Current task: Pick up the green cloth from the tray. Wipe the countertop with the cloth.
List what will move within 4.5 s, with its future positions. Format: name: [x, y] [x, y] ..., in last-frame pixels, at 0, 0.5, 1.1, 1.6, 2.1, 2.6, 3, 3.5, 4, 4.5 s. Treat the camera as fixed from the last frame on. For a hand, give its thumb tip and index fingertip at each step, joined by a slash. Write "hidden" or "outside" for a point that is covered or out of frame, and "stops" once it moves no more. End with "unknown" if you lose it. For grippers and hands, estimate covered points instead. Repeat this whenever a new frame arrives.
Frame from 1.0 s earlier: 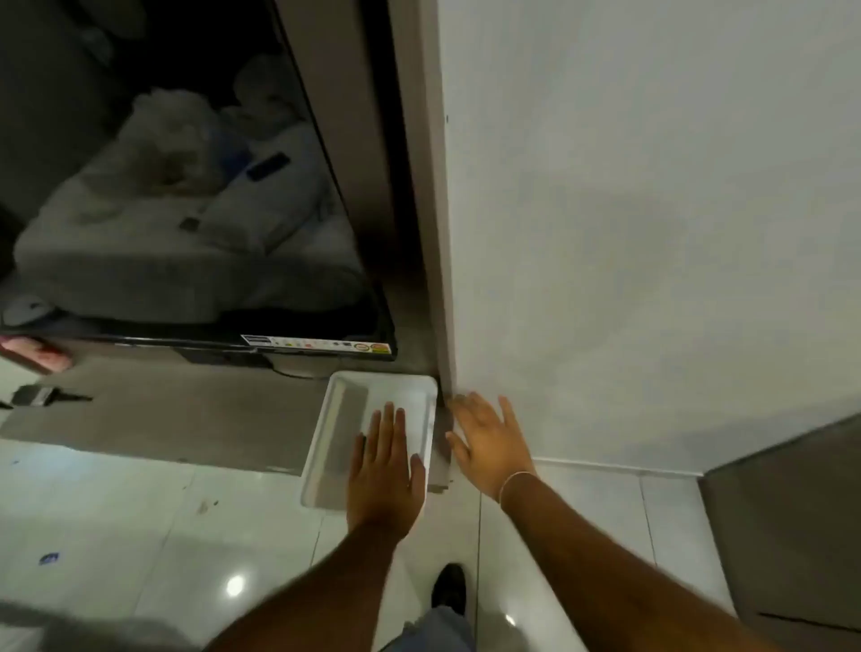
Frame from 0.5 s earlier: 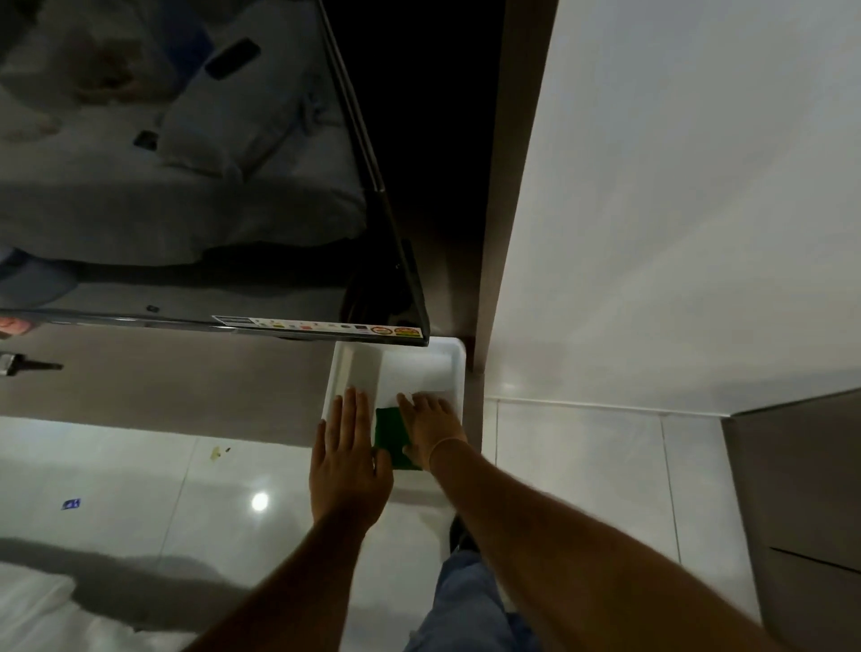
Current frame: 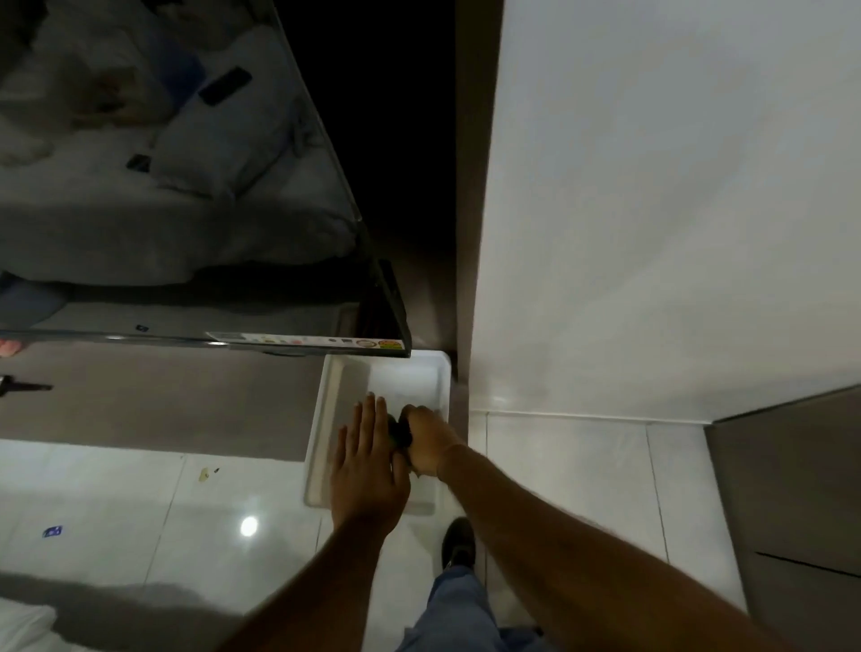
green cloth: [398, 432] [660, 456] outside outside outside outside outside outside outside outside
left hand: [396, 447]/[379, 403] [639, 461]/[659, 409] outside outside outside outside outside outside outside outside
right hand: [409, 443]/[411, 423] [672, 478]/[666, 436] outside outside outside outside outside outside outside outside

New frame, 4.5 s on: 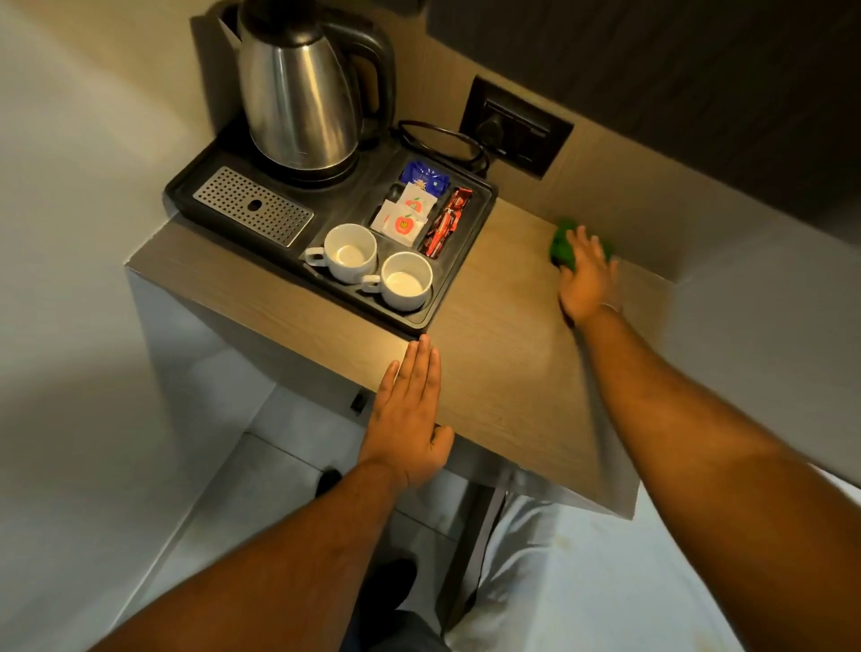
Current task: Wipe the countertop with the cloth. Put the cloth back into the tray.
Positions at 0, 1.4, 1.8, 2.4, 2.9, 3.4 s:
green cloth: [576, 246] [637, 396] [569, 267] [186, 241] outside outside
left hand: [442, 423]/[430, 350] [442, 421]/[438, 360] [447, 397]/[449, 330] [144, 398]/[86, 292] outside outside
right hand: [565, 271]/[569, 235] [623, 426]/[635, 381] [569, 290]/[570, 260] [238, 289]/[201, 211] outside outside

